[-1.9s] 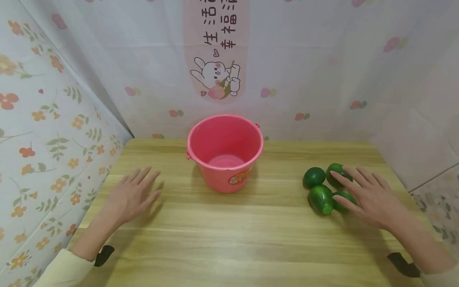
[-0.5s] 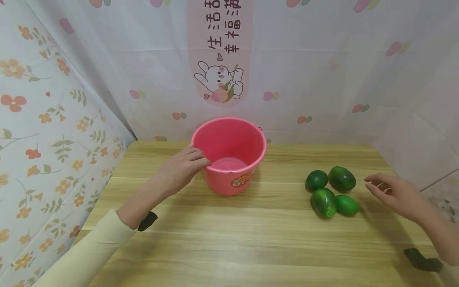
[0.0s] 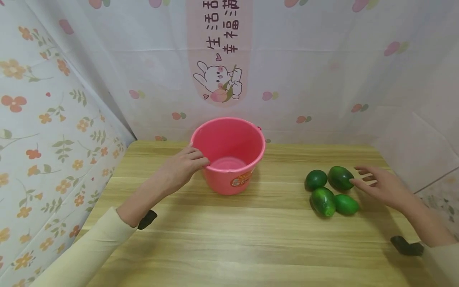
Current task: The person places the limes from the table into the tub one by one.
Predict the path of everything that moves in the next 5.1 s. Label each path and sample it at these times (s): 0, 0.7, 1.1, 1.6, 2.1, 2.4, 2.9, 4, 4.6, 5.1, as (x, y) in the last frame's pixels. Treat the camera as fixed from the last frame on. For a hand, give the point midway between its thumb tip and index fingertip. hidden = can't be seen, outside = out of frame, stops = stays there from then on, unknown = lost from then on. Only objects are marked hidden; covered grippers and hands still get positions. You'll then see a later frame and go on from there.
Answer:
large green lime: (341, 178) (341, 178) (341, 178) (341, 177) (344, 177) (348, 174) (350, 168) (345, 159) (340, 154) (337, 153)
right hand: (357, 176) (348, 176) (345, 177) (342, 175) (345, 174) (348, 173) (350, 168) (347, 158) (343, 153) (340, 153)

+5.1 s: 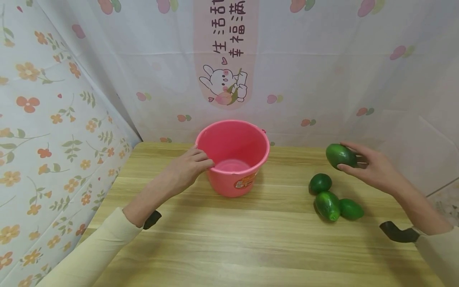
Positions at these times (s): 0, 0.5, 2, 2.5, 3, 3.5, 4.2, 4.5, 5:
large green lime: (341, 156) (338, 155) (325, 151) (318, 149) (313, 146) (308, 143) (300, 142) (296, 141) (289, 140)
right hand: (345, 156) (341, 155) (327, 151) (321, 149) (315, 146) (310, 143) (303, 141) (300, 141) (293, 140)

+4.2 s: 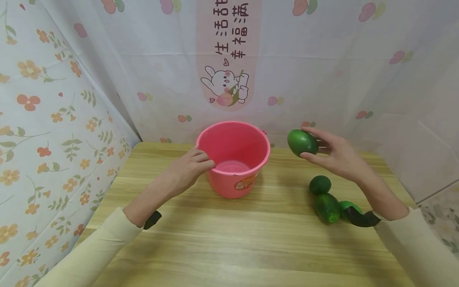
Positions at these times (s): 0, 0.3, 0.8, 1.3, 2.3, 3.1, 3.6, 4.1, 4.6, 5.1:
large green lime: (303, 143) (298, 143) (291, 141) (286, 140) (266, 140) (246, 144) (231, 168) stops
right hand: (304, 143) (301, 143) (294, 142) (288, 140) (264, 140) (242, 147) (241, 147) (256, 140) (274, 135) (294, 139)

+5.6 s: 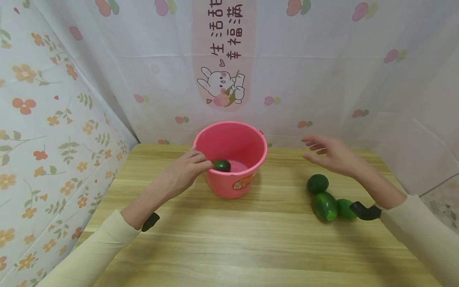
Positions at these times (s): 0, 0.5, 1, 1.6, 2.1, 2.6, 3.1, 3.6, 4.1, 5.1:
dark green lime: (318, 184) (318, 184) (318, 184) (318, 184) (317, 185) (316, 185) (316, 184) (316, 180) (318, 173) (318, 162)
right hand: (305, 149) (315, 163) (318, 174) (314, 181) (313, 184) (313, 184) (313, 184) (314, 182) (315, 173) (317, 162)

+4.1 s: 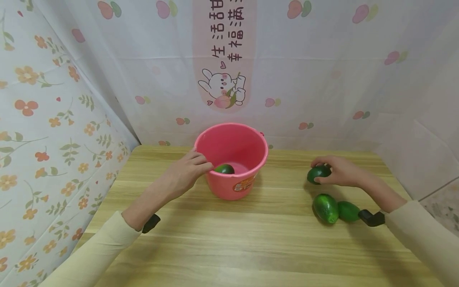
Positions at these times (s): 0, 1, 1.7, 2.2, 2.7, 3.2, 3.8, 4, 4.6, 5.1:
dark green lime: (319, 175) (319, 164) (314, 155) (307, 149) (303, 148) (300, 147) (295, 145) (292, 143) (281, 139) (271, 136)
right hand: (316, 175) (318, 164) (313, 155) (306, 149) (304, 147) (301, 145) (296, 144) (293, 143) (282, 138) (272, 135)

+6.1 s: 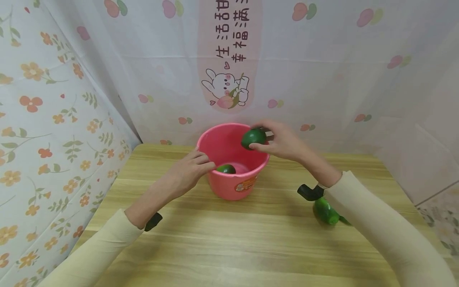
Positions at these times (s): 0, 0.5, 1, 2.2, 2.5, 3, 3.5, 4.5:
dark green lime: (254, 140) (246, 169) stops
right hand: (252, 140) (250, 138) (270, 134) (323, 152) (335, 159) (346, 167) (351, 176) (352, 207)

